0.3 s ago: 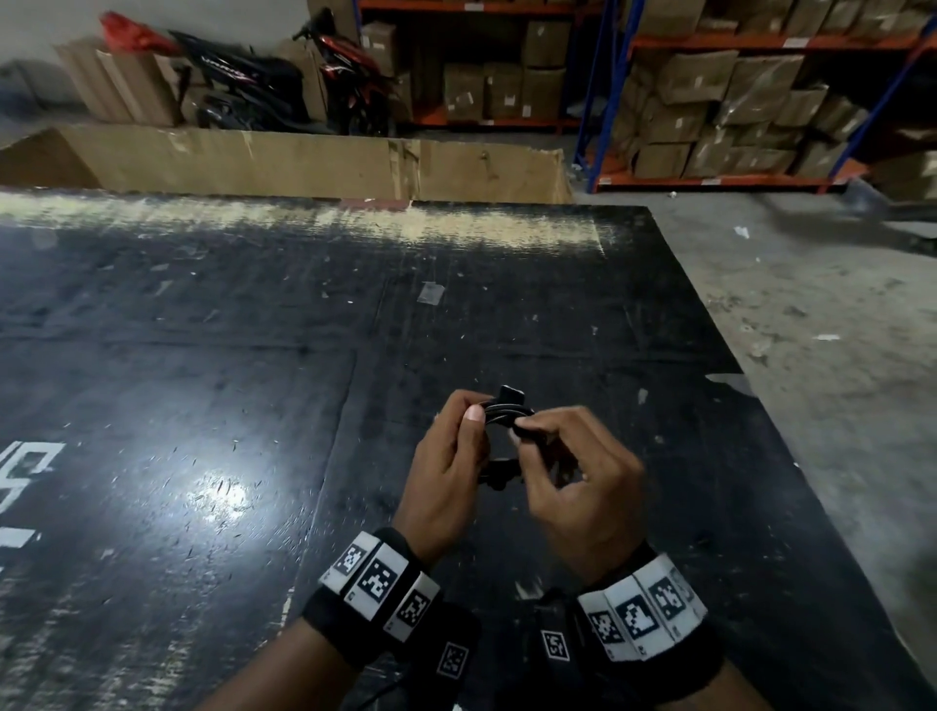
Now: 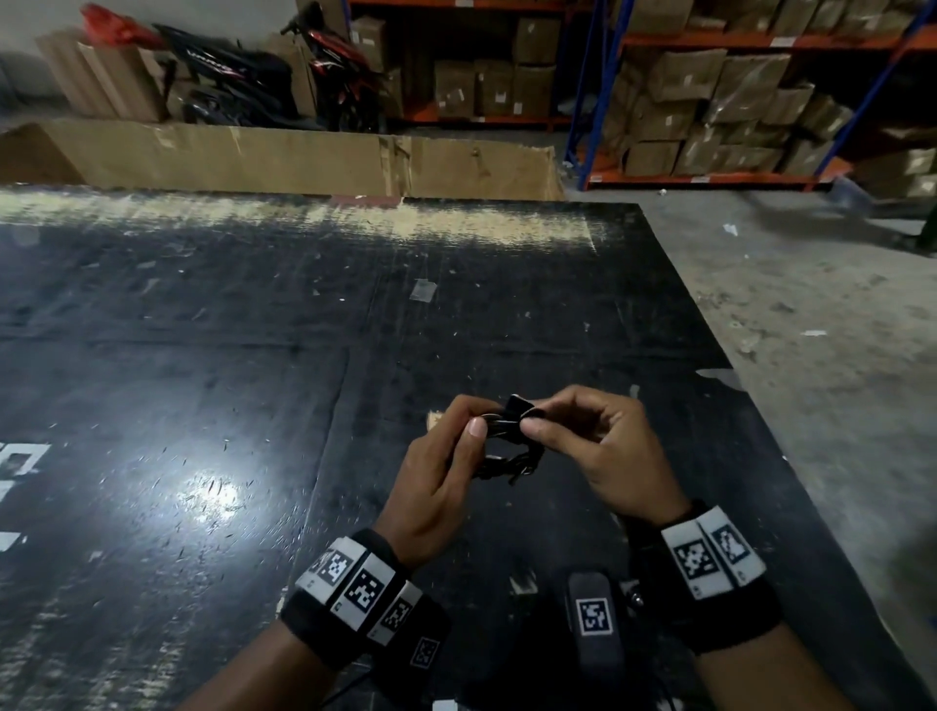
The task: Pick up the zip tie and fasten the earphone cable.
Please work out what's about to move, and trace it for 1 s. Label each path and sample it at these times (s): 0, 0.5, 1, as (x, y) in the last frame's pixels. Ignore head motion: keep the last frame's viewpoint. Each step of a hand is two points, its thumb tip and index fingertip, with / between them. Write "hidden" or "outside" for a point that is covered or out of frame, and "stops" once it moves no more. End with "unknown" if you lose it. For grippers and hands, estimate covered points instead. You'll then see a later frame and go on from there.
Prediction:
coiled black earphone cable: (505, 443) (494, 468) (496, 443)
left hand: (478, 415)/(506, 416) (475, 425)/(479, 438) (487, 439)/(489, 436)
right hand: (529, 422)/(534, 417) (509, 429)/(512, 418) (529, 414)/(551, 397)

